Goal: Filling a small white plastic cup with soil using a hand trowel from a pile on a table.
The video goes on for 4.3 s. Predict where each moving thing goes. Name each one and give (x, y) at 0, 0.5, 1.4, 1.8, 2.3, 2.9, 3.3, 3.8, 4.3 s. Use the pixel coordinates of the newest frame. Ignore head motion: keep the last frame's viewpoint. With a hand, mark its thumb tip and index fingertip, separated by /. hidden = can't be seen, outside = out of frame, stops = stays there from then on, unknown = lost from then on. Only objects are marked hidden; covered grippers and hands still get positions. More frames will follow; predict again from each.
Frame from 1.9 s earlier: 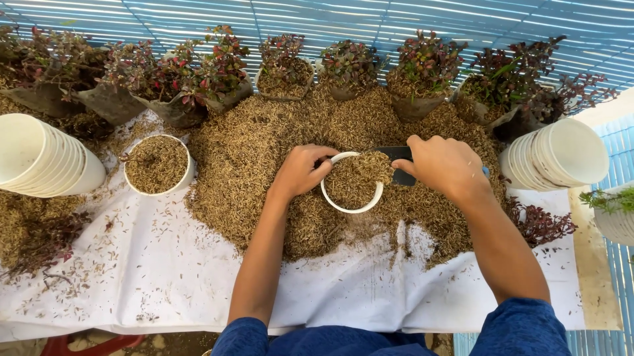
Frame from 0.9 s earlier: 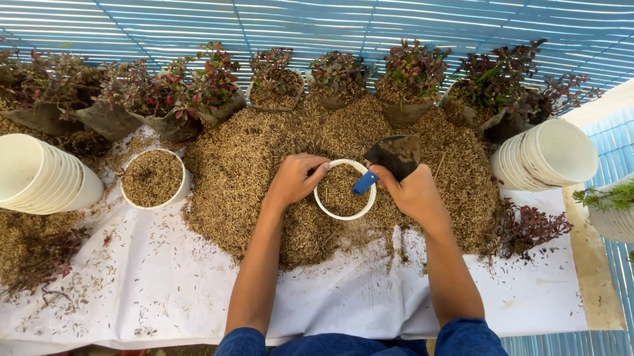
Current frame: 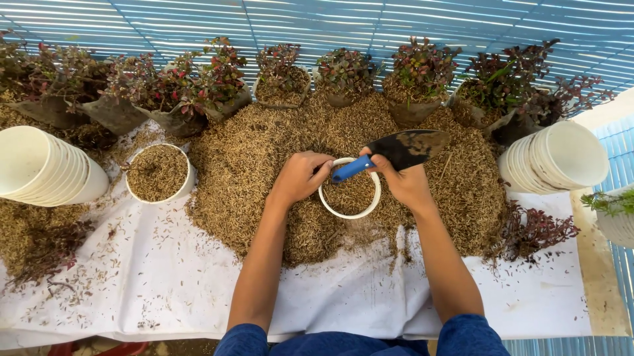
hand trowel with black blade and blue handle: (388, 154) (400, 152) (403, 156) (406, 155) (398, 160) (382, 173) (387, 174) (388, 167) (377, 176)
right hand: (371, 153)/(362, 147) (389, 153)/(381, 152) (386, 155)/(383, 162) (390, 155)/(391, 172) (383, 151)/(391, 169) (370, 168)/(376, 184) (378, 169)/(388, 183) (376, 163)/(372, 159) (370, 172)/(390, 193)

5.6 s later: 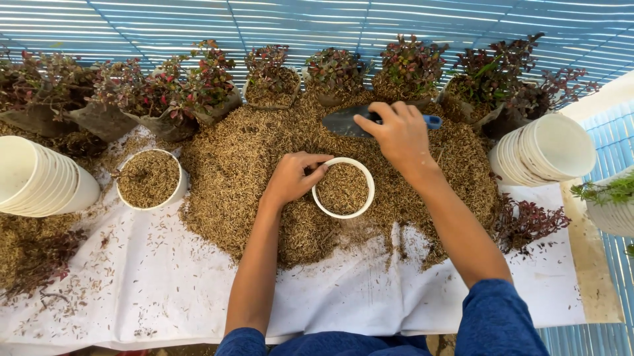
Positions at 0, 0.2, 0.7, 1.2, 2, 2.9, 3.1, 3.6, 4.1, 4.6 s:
hand trowel with black blade and blue handle: (376, 122) (379, 124) (354, 118) (451, 115) (399, 135) (381, 171) (380, 170) (399, 168) (404, 155) (373, 166)
right hand: (373, 121)/(360, 120) (374, 126)/(363, 127) (346, 119)/(335, 118) (442, 120)/(445, 124) (392, 132)/(405, 144) (365, 170)/(385, 176) (368, 169)/(386, 175) (388, 165)/(407, 169) (396, 157)/(408, 156) (357, 170)/(360, 176)

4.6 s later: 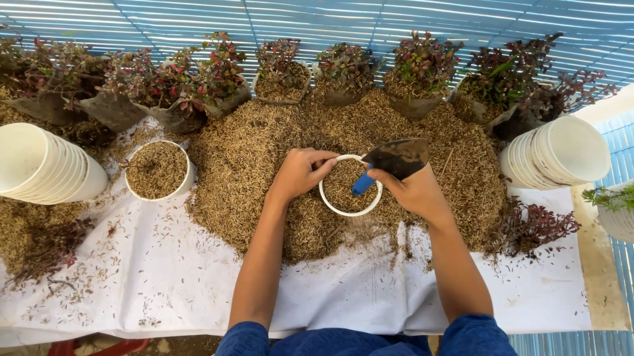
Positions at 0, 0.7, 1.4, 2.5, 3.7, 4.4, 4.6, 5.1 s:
hand trowel with black blade and blue handle: (384, 165) (403, 157) (384, 155) (403, 140) (392, 160) (382, 176) stops
right hand: (368, 168)/(371, 174) (381, 153)/(393, 171) (367, 159)/(363, 159) (390, 141)/(386, 137) (378, 153)/(374, 153) (368, 173)/(366, 167) (370, 170)/(364, 163) (369, 174)/(366, 168)

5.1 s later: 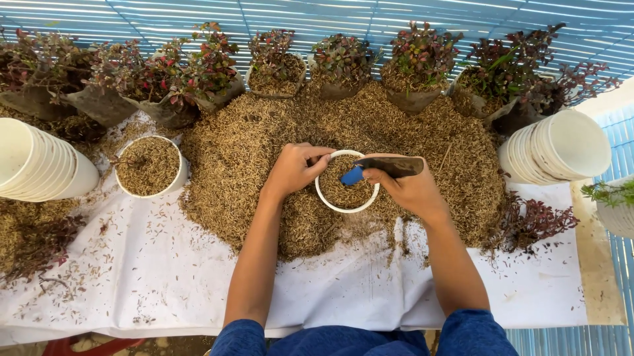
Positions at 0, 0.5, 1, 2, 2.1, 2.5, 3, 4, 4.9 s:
hand trowel with black blade and blue handle: (377, 169) (379, 172) (384, 182) (416, 154) (430, 142) (428, 150) (404, 146) (394, 167) (404, 141)
right hand: (365, 170)/(362, 163) (366, 172)/(361, 164) (378, 181)/(364, 175) (416, 160)/(417, 163) (433, 149)/(436, 150) (427, 147)/(441, 163) (405, 141)/(414, 159) (386, 160)/(401, 157) (380, 143)/(375, 149)

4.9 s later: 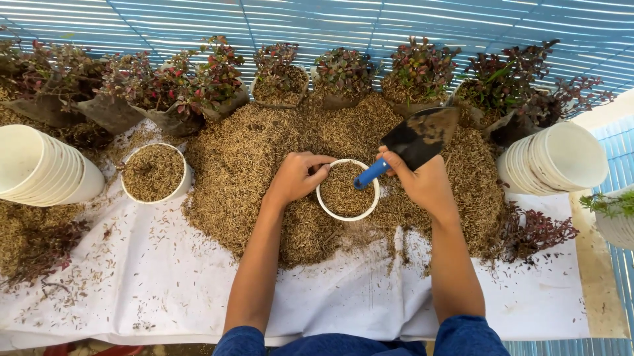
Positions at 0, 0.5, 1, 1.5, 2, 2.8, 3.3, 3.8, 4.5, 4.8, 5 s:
hand trowel with black blade and blue handle: (403, 150) (392, 148) (402, 154) (382, 161) (384, 164) (381, 164) (378, 175) (380, 177) (370, 185) stops
right hand: (380, 151)/(376, 157) (374, 149)/(366, 146) (383, 154)/(375, 148) (361, 159)/(358, 156) (368, 163)/(368, 165) (368, 163)/(366, 163) (362, 178)/(359, 171) (368, 179)/(359, 170) (359, 188)/(351, 179) stops

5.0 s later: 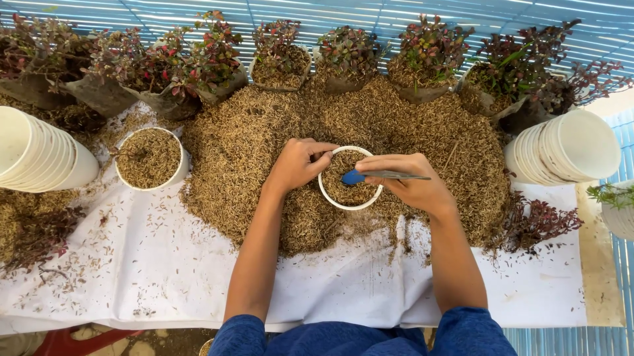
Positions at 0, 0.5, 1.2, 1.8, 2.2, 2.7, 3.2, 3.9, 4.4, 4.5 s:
hand trowel with black blade and blue handle: (377, 175) (380, 174) (406, 195) (423, 132) (388, 139) stops
small reddish plant cutting: hidden hidden hidden hidden hidden hidden (516, 195) (516, 165) (475, 133) (463, 132)
left hand: (331, 155)/(341, 148) (331, 154)/(341, 148) (331, 155)/(340, 149) (333, 151)/(341, 147) (334, 147)/(341, 142) (332, 147)/(339, 140) (328, 145)/(337, 142) stops
right hand: (366, 179)/(357, 170) (369, 177)/(360, 168) (396, 201)/(381, 195) (422, 131)/(416, 131) (400, 156)/(394, 139) (502, 211)/(511, 210) (511, 198)/(516, 189) (512, 173)/(513, 156) (486, 141)/(474, 128) (473, 143)/(460, 127)

